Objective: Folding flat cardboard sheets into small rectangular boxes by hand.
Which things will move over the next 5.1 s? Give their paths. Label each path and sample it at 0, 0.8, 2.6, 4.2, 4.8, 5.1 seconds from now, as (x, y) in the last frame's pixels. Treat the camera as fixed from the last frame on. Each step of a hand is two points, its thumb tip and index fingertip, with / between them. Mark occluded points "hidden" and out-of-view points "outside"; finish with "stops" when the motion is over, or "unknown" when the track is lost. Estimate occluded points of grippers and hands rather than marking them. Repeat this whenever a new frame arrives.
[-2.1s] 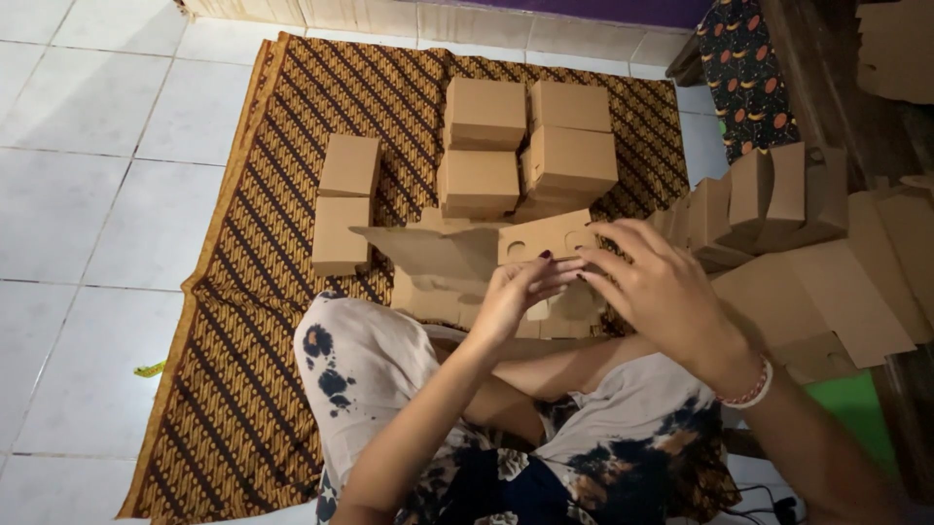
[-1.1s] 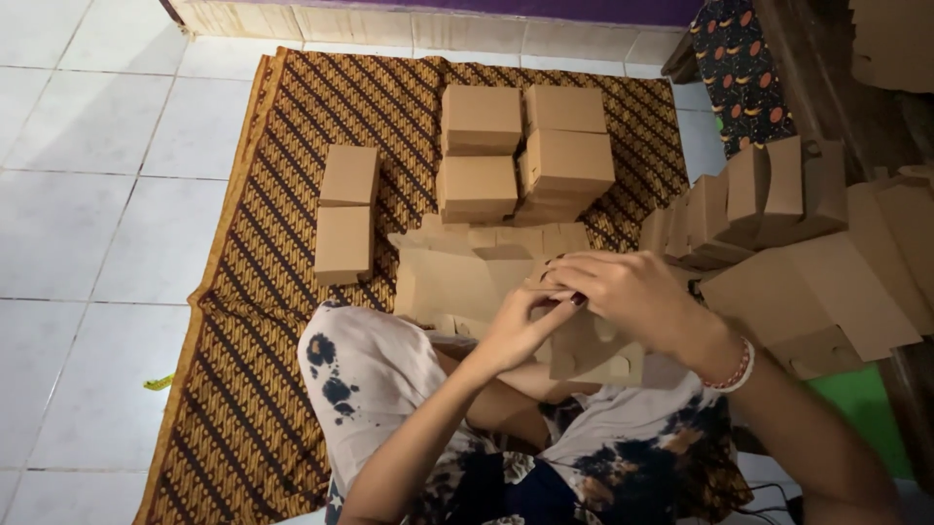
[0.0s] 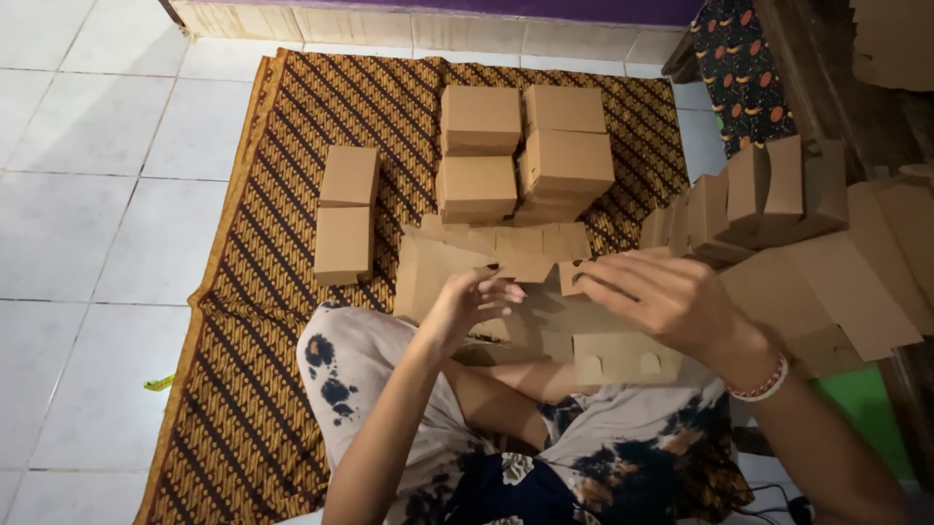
brown cardboard box blank: (547, 306) (528, 280) (505, 298) (498, 278) (473, 238) (462, 246)
left hand: (488, 267)/(512, 276) (525, 281)/(520, 266) (537, 304)/(528, 294) (501, 269)/(488, 259) (400, 261)/(414, 247) (392, 274)/(413, 263)
right hand: (596, 282)/(583, 276) (587, 255)/(585, 256) (555, 269)/(557, 268) (566, 285)/(555, 261) (620, 281)/(634, 246) (600, 274)/(613, 231)

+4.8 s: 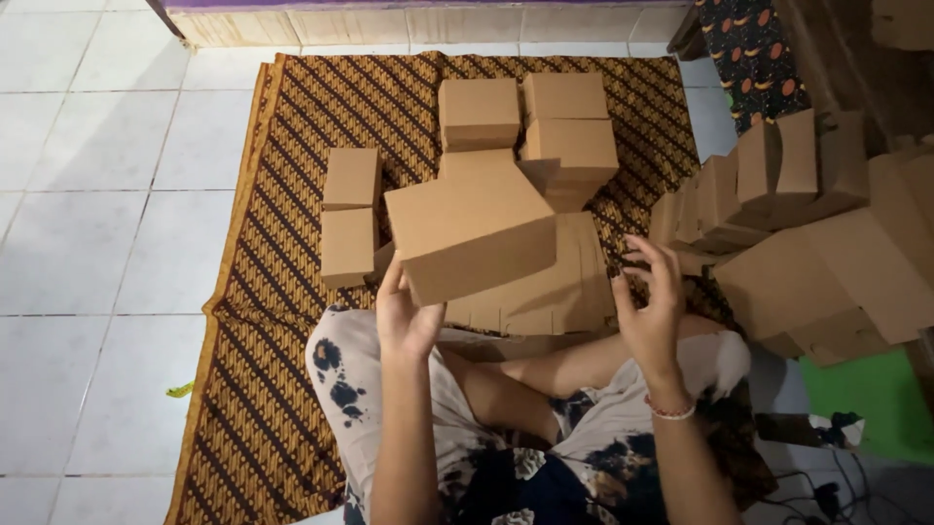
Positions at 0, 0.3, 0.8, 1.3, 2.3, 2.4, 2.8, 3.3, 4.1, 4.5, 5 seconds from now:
brown cardboard box blank: (470, 233) (461, 242) (490, 251) (515, 259) (512, 273) (511, 273) (507, 270) (507, 270) (501, 282) (513, 289) (516, 285)
left hand: (398, 261)/(411, 247) (394, 274)/(414, 262) (418, 276)/(436, 265) (478, 296)/(477, 287) (455, 272)/(471, 285) (449, 270)/(467, 282) (445, 266)/(465, 268) (459, 267)/(481, 267) (515, 283)/(493, 263) (546, 303)/(500, 261) (538, 294)/(538, 278)
right hand: (617, 270)/(629, 233) (596, 264)/(606, 219) (565, 215)/(571, 197) (576, 223)/(582, 246) (579, 249)/(559, 241) (580, 252)/(554, 250) (571, 259)/(544, 260) (547, 278)/(543, 271) (541, 267)/(535, 265) (543, 265)/(537, 262) (548, 263)/(541, 262)

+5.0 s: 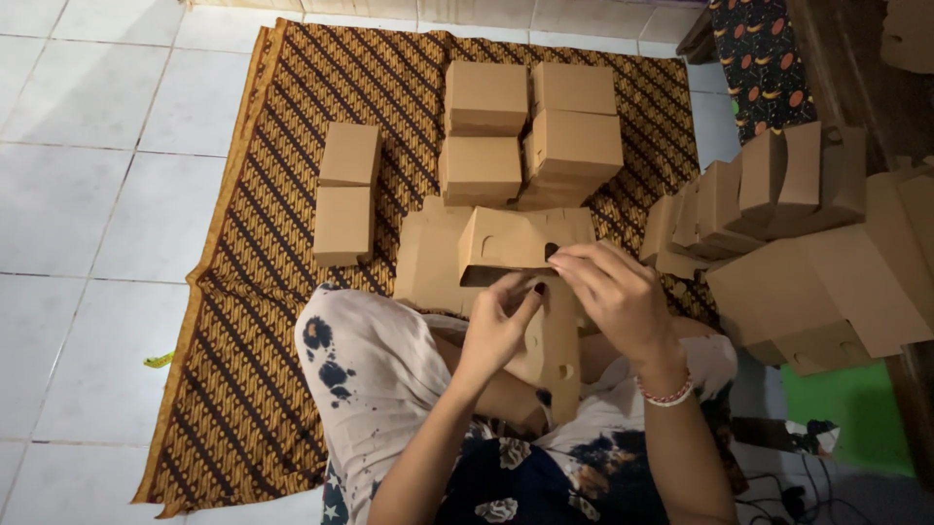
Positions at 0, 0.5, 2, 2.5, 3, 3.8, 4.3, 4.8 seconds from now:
brown cardboard box blank: (522, 280) (523, 274) (525, 269) (522, 270) (515, 265) (485, 262) (492, 269) (509, 290)
left hand: (545, 290)/(544, 274) (532, 285)/(534, 266) (532, 276)/(536, 264) (534, 277)/(538, 282) (517, 259)/(528, 269) (484, 255)/(498, 260) (477, 247)/(493, 252) (492, 264)/(479, 262)
right hand: (558, 260)/(552, 259) (559, 260)/(552, 260) (566, 261)/(557, 259) (569, 262)/(558, 262) (565, 267)/(552, 264) (535, 323)/(549, 307) (552, 312)/(560, 312) (560, 281)/(568, 287)

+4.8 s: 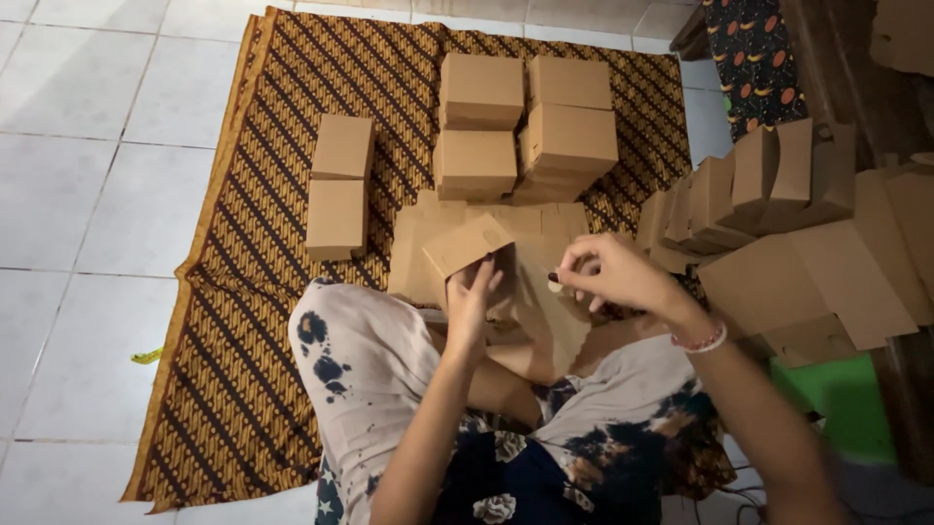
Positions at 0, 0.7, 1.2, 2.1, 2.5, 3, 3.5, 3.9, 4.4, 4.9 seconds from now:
left hand: (491, 258)/(478, 257) (559, 312)/(557, 315) (543, 292)/(555, 284) (537, 281)/(547, 275) (536, 281)/(543, 277) (538, 286)/(538, 271) (536, 280)/(534, 274) (539, 279)/(537, 270) (531, 278)/(529, 270) (530, 279)/(528, 270)
right hand: (560, 276)/(567, 282) (558, 262)/(566, 269) (561, 266)/(568, 267) (547, 264)/(563, 260) (543, 265)/(563, 261) (546, 263)/(559, 262) (546, 264)/(556, 259) (548, 263)/(557, 259) (544, 261)/(553, 255) (549, 256)/(558, 256)

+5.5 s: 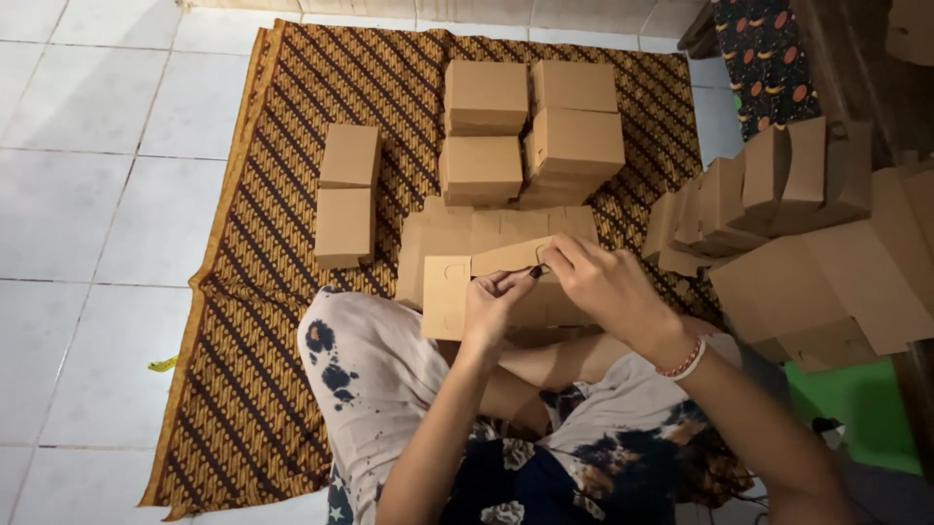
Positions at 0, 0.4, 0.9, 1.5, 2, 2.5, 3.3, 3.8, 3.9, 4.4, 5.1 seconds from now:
brown cardboard box blank: (505, 284) (504, 280) (500, 274) (539, 285) (555, 297) (557, 300) (557, 298) (553, 298) (553, 298) (550, 299) (543, 304)
left hand: (532, 277)/(530, 272) (529, 273)/(528, 271) (505, 264)/(502, 275) (486, 267)/(486, 268) (480, 268)/(482, 266) (488, 271)/(491, 264) (480, 264)/(492, 267) (482, 270)/(485, 270) (481, 271)/(483, 269) (480, 270)/(481, 266) (467, 264)/(472, 263)
right hand: (554, 246)/(557, 252) (550, 245)/(549, 250) (627, 260)/(620, 242) (597, 269)/(600, 246) (634, 291)/(626, 281) (635, 293)/(634, 288) (633, 298)/(634, 282) (628, 298)/(632, 284) (623, 298)/(630, 285) (626, 295)/(639, 283) (623, 294)/(625, 286)

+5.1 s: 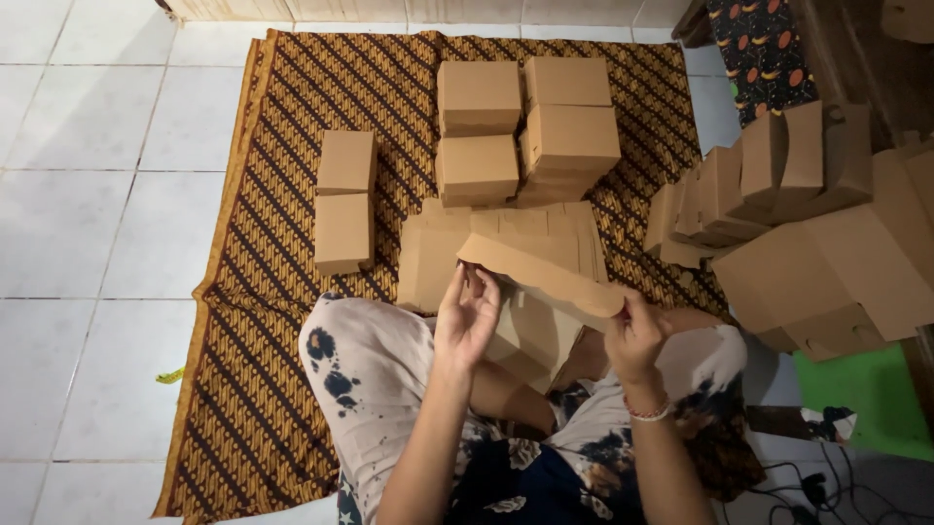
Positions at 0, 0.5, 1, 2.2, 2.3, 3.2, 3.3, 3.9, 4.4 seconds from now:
brown cardboard box blank: (534, 303) (533, 305) (518, 303) (515, 284) (519, 284) (511, 284) (511, 284) (507, 289) (503, 285)
left hand: (458, 267)/(463, 266) (466, 271)/(482, 265) (539, 298)/(527, 279) (539, 293)/(530, 286) (534, 290)/(530, 282) (541, 297)/(537, 274) (542, 297)/(538, 274) (544, 293)/(541, 273) (539, 289)/(534, 267)
right hand: (613, 290)/(615, 282) (601, 276)/(592, 278) (564, 284)/(570, 287) (583, 269)/(583, 266) (579, 270)/(581, 266) (566, 271)/(570, 267) stops

